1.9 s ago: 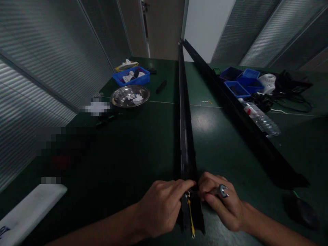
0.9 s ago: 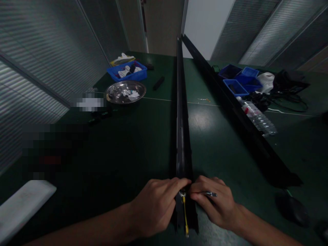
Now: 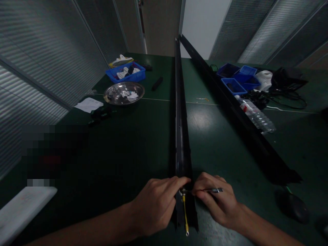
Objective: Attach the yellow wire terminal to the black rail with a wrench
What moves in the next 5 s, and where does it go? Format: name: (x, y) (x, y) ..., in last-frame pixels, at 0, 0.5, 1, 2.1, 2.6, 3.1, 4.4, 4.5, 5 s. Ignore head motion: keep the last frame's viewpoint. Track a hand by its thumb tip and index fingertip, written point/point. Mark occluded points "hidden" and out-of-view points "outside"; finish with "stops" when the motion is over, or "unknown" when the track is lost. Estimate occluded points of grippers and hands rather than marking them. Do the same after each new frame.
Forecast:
small silver wrench: (205, 191) (204, 192) (205, 194) (205, 190) (201, 190) (203, 196) (201, 198) (201, 199) (204, 194)
right hand: (199, 194)/(195, 197) (196, 192)/(192, 196) (195, 197)/(191, 199) (197, 190)/(193, 196) (195, 193)/(190, 195) (196, 200)/(192, 200) (196, 201)/(191, 203) (197, 203)/(191, 204) (198, 193)/(192, 197)

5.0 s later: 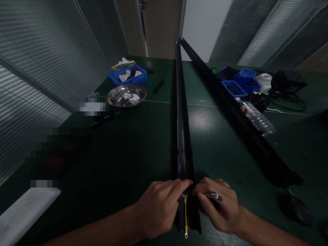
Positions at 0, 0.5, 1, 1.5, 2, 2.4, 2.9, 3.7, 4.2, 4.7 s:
small silver wrench: (207, 195) (206, 197) (209, 204) (207, 198) (207, 199) (209, 202) (206, 194) (210, 203) (207, 196) (206, 201)
right hand: (201, 195)/(196, 199) (199, 197)/(193, 199) (202, 206)/(195, 207) (201, 199)/(194, 200) (199, 200)/(193, 201) (203, 203)/(195, 205) (199, 196)/(193, 198) (202, 205)/(196, 206) (200, 196)/(195, 199) (199, 202)/(193, 204)

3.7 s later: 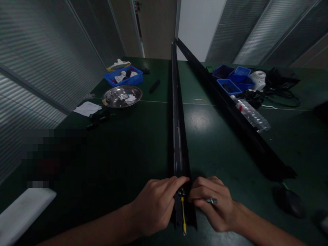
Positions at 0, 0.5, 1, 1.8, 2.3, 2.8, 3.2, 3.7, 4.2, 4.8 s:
small silver wrench: (204, 199) (202, 192) (201, 197) (200, 193) (200, 196) (204, 193) (202, 191) (200, 193) (202, 196) (200, 191)
left hand: (175, 198)/(191, 182) (176, 197)/(191, 182) (175, 198)/(190, 182) (156, 153)/(161, 149) (151, 150)/(157, 144) (152, 151)/(158, 145) (167, 168)/(171, 148) unknown
right hand: (197, 201)/(190, 202) (194, 192)/(190, 195) (193, 199)/(188, 201) (194, 193)/(188, 196) (193, 196)/(187, 199) (198, 193)/(191, 197) (198, 193)/(190, 196) (194, 195)/(187, 198) (196, 196)/(188, 200) (196, 189)/(189, 194)

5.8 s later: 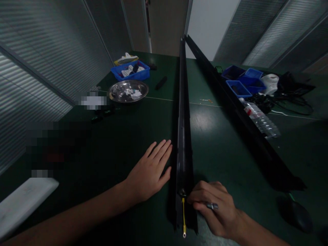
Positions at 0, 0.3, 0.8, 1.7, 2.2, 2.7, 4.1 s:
small silver wrench: (205, 203) (208, 194) (204, 194) (203, 202) (210, 208) (209, 201) (201, 200)
left hand: (170, 168)/(175, 148) (170, 167)/(175, 148) (170, 167)/(175, 148) (171, 169)/(175, 150) (173, 175)/(175, 155) (172, 184)/(174, 167) (168, 180)/(171, 167)
right hand: (197, 202)/(190, 203) (201, 192)/(194, 195) (198, 193)/(191, 195) (196, 203)/(189, 204) (208, 217)/(197, 207) (196, 209)/(196, 198) (188, 211)/(188, 197)

